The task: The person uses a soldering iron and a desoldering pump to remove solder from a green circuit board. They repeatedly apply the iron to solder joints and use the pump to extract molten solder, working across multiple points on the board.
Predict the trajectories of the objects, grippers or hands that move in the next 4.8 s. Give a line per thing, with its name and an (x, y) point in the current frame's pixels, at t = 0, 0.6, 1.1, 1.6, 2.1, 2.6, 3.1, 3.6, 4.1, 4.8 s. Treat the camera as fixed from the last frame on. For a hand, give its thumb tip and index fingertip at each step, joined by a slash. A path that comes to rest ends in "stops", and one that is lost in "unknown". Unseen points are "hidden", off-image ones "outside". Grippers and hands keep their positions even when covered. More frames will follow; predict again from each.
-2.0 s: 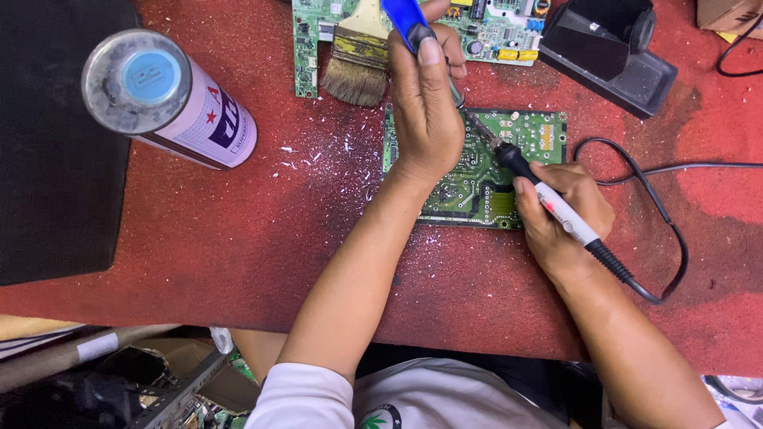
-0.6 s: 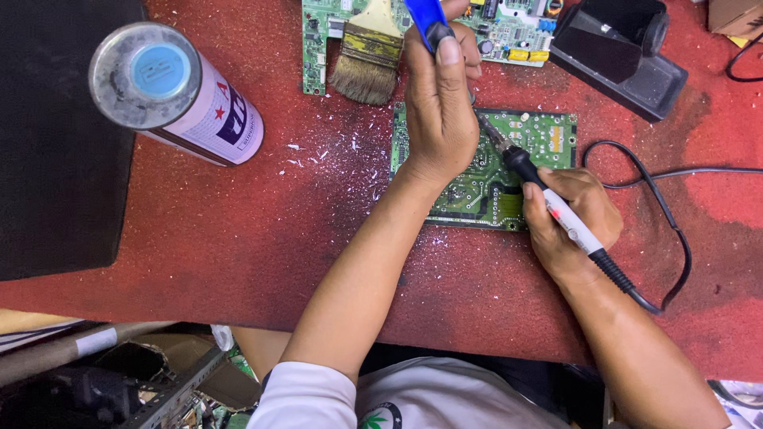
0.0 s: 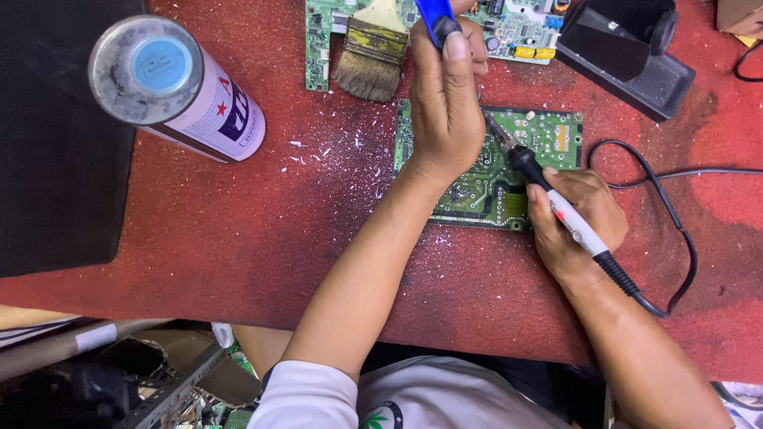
white and black soldering iron: (553, 198) (550, 199) (550, 199) (551, 199) (552, 197) (557, 194) (601, 189) (596, 182) (588, 186) (573, 187)
blue and silver desoldering pump: (447, 33) (446, 34) (441, 31) (427, 31) (427, 29) (429, 28) (542, 54) (416, 17) (302, 9) (413, 32)
left hand: (452, 44)/(468, 12) (451, 44)/(466, 14) (446, 43)/(465, 32) (425, 36)/(443, 9) (422, 35)/(439, 9) (427, 33)/(445, 18) (558, 71)/(560, 6) (443, 26)/outside (307, 14)/outside (408, 38)/(420, 2)
right hand: (536, 185)/(552, 178) (527, 188)/(549, 178) (527, 189)/(549, 176) (527, 188)/(550, 175) (528, 188)/(553, 173) (534, 186)/(560, 170) (583, 177)/(596, 165) (578, 171)/(593, 160) (568, 175)/(584, 166) (554, 179)/(568, 165)

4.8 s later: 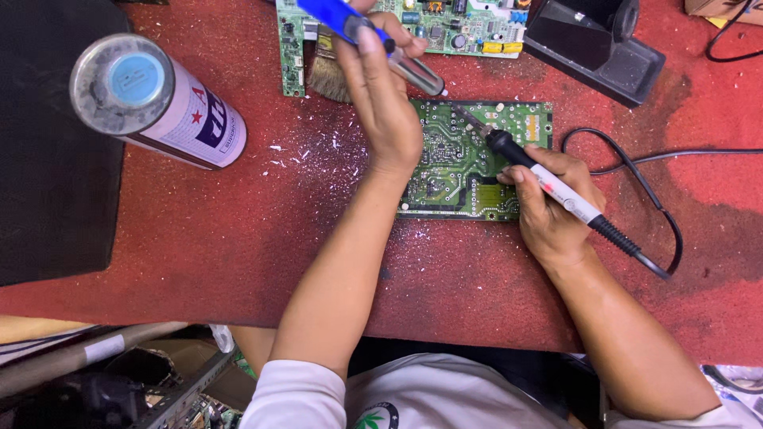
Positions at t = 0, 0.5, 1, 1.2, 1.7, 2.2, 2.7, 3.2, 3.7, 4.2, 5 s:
white and black soldering iron: (540, 175) (539, 174) (538, 175) (538, 175) (525, 184) (514, 191) stops
blue and silver desoldering pump: (367, 35) (385, 35) (383, 34) (383, 35) (383, 34) (381, 33) (382, 33) (383, 33) (382, 32) (382, 32) (372, 34)
left hand: (362, 40)/(372, 5) (383, 40)/(396, 12) (382, 37)/(399, 29) (382, 37)/(406, 39) (385, 38)/(407, 38) (382, 34)/(404, 38) (384, 32)/(405, 37) (386, 31)/(405, 36) (384, 32)/(406, 38) (385, 30)/(406, 36) (362, 29)/(385, 28)
right hand: (520, 168)/(535, 153) (518, 169)/(533, 153) (517, 170)/(533, 153) (517, 170)/(533, 154) (502, 175)/(513, 161) (488, 182)/(504, 167) stops

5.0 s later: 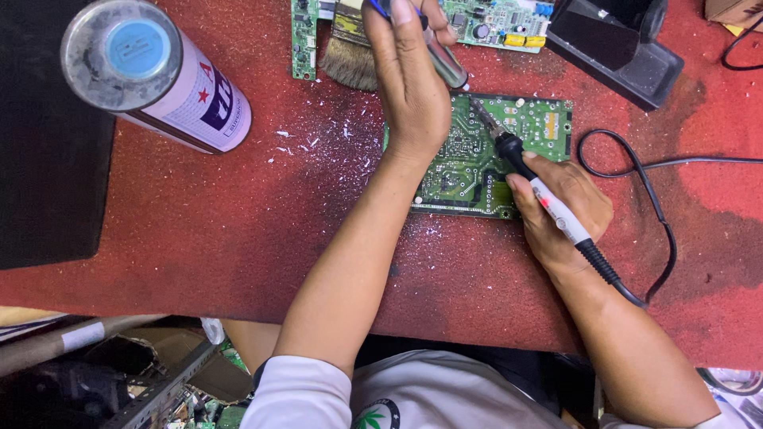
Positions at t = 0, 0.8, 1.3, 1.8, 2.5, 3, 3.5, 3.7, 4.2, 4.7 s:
white and black soldering iron: (539, 188) (544, 186) (566, 182) (586, 172) (572, 179) (556, 179) (557, 178) (553, 179) (541, 186) (542, 187)
blue and silver desoldering pump: (405, 14) (414, 15) (433, 11) (491, 25) (269, 4) (392, 15) (422, 18) (424, 19) (422, 15) (419, 14)
left hand: (397, 8)/(419, 10) (410, 12)/(432, 14) (438, 13)/(465, 16) (506, 43)/outside outside (379, 14)/outside (425, 19)/(440, 17) (425, 18)/(444, 20) (427, 14)/(442, 16) (433, 15)/(447, 9)
right hand: (514, 179)/(530, 162) (518, 175)/(534, 160) (544, 177)/(561, 157) (568, 161)/(578, 143) (550, 171)/(563, 153) (533, 171)/(548, 151) (532, 172)/(547, 152) (530, 171)/(543, 152) (516, 176)/(527, 159) (517, 174)/(527, 161)

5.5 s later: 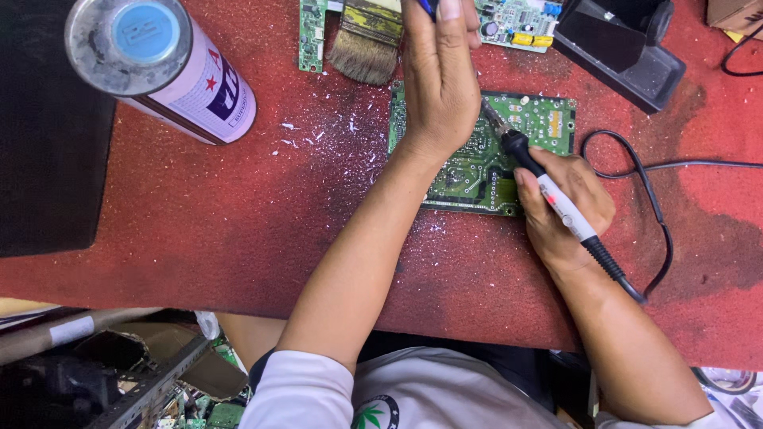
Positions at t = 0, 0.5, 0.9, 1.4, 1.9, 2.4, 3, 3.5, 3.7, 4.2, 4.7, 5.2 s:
white and black soldering iron: (547, 185) (549, 182) (550, 182) (551, 183) (604, 169) (582, 174) (567, 179) (567, 179) (564, 178) (560, 177) (553, 180) (543, 185)
blue and silver desoldering pump: (434, 7) (427, 9) (428, 10) (433, 11) (538, 32) (366, 11) (290, 2) (411, 20) (430, 15) stops
left hand: (448, 6)/(461, 13) (427, 8)/(444, 5) (431, 7)/(445, 3) (435, 9)/(456, 13) (553, 49)/(557, 6) (388, 3)/outside outside outside (428, 10)/outside (438, 11)/(449, 7) stops
right hand: (523, 170)/(546, 165) (524, 168)/(537, 150) (525, 166)/(540, 150) (526, 166)/(540, 152) (588, 155)/(598, 137) (562, 160)/(572, 135) (544, 171)/(553, 149) (543, 167)/(549, 149) (543, 165)/(547, 146) (539, 166)/(542, 147) (531, 164)/(539, 150) (519, 170)/(531, 155)

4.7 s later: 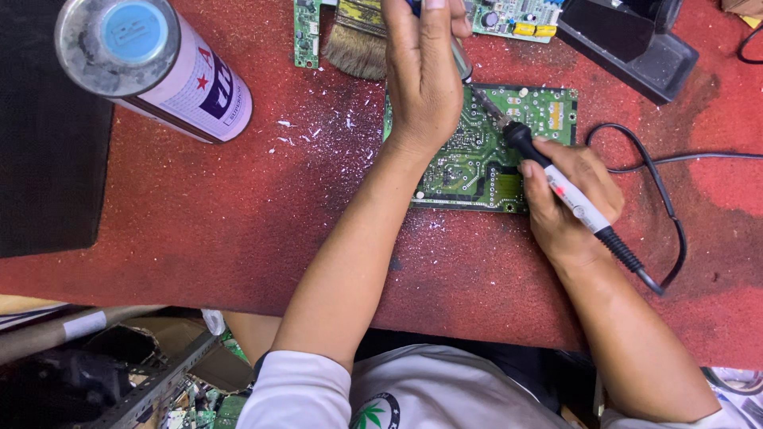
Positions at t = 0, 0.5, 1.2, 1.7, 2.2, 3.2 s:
white and black soldering iron: (553, 176) (543, 182) (545, 180) (562, 161) (601, 84) (628, 96)
left hand: (431, 4)/outside outside (436, 3)/outside (436, 0)/(451, 3) outside outside
right hand: (531, 160)/(539, 145) (518, 166)/(531, 151) (518, 164)/(531, 148) (534, 143)/(546, 127) (573, 59)/(573, 82) (619, 70)/(582, 92)

